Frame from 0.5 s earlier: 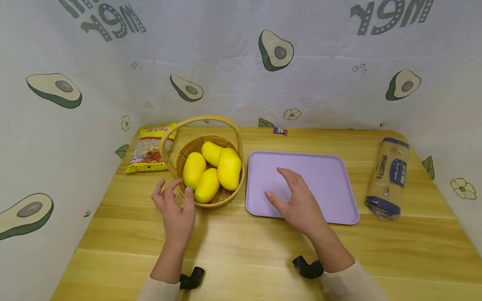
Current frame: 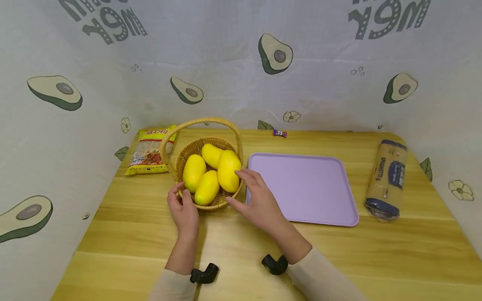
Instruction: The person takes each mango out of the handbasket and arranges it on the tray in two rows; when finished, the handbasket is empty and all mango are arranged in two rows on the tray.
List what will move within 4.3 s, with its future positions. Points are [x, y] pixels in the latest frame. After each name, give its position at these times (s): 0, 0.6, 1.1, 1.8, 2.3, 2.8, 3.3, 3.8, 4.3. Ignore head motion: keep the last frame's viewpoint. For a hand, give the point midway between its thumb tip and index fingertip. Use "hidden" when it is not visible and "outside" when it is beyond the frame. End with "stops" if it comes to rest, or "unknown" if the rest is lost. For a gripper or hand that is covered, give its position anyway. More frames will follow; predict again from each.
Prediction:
yellow mango: [229, 171] [229, 171] [228, 170] [223, 166] [222, 165] [221, 165] [220, 167] [249, 193] [276, 168]
right hand: [240, 187] [229, 172] [230, 171] [231, 169] [229, 166] [229, 165] [228, 167] [256, 193] [281, 164]

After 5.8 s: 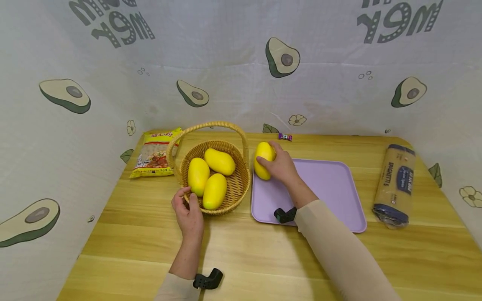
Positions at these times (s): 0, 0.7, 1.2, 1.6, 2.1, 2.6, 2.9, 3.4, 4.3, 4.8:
right hand: [273, 149] [275, 150] [280, 143] [270, 167] [232, 197] [214, 180] [211, 184] [211, 183] [214, 182] [215, 176]

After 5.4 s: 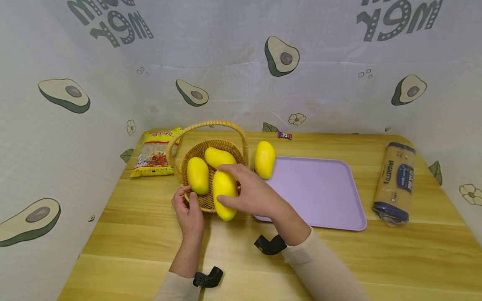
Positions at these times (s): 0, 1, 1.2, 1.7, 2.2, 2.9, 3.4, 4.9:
yellow mango: [224, 195] [291, 179] [302, 169] [320, 162] [324, 165] stops
right hand: [226, 184] [297, 167] [312, 158] [335, 154] [343, 158] [344, 159] [348, 159] [294, 174]

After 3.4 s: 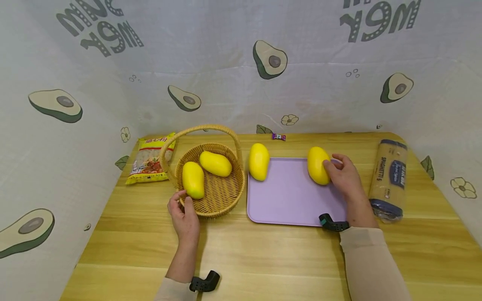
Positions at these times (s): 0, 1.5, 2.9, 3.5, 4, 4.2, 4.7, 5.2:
right hand: [340, 157] [286, 174] [195, 171] stops

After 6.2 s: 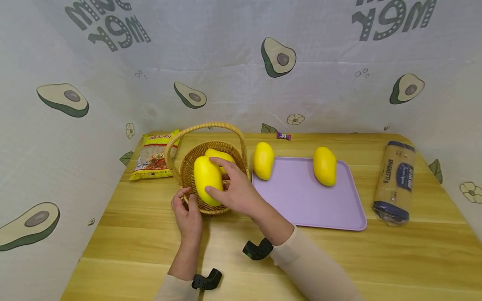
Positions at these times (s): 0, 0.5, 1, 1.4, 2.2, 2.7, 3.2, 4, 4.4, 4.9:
yellow mango: [208, 181] [232, 189] [261, 190] [267, 193] [261, 201] stops
right hand: [216, 174] [239, 183] [268, 180] [273, 182] [268, 190] [267, 190] [268, 191] [273, 184] [270, 190] [233, 207]

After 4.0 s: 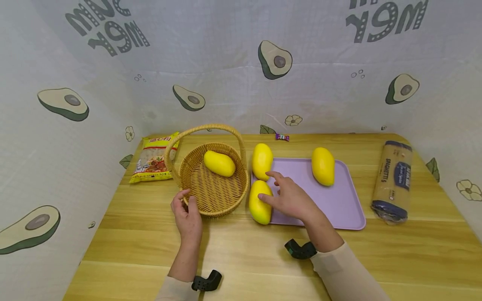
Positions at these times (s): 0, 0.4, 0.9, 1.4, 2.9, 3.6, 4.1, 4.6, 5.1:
yellow mango: [219, 163] [219, 163] [219, 163] [219, 163] [215, 164] [214, 165] [214, 164] [213, 161] [207, 162]
right hand: [272, 185] [269, 190] [232, 207] [213, 178] [217, 161] [220, 162] [222, 162] [221, 159] [215, 158]

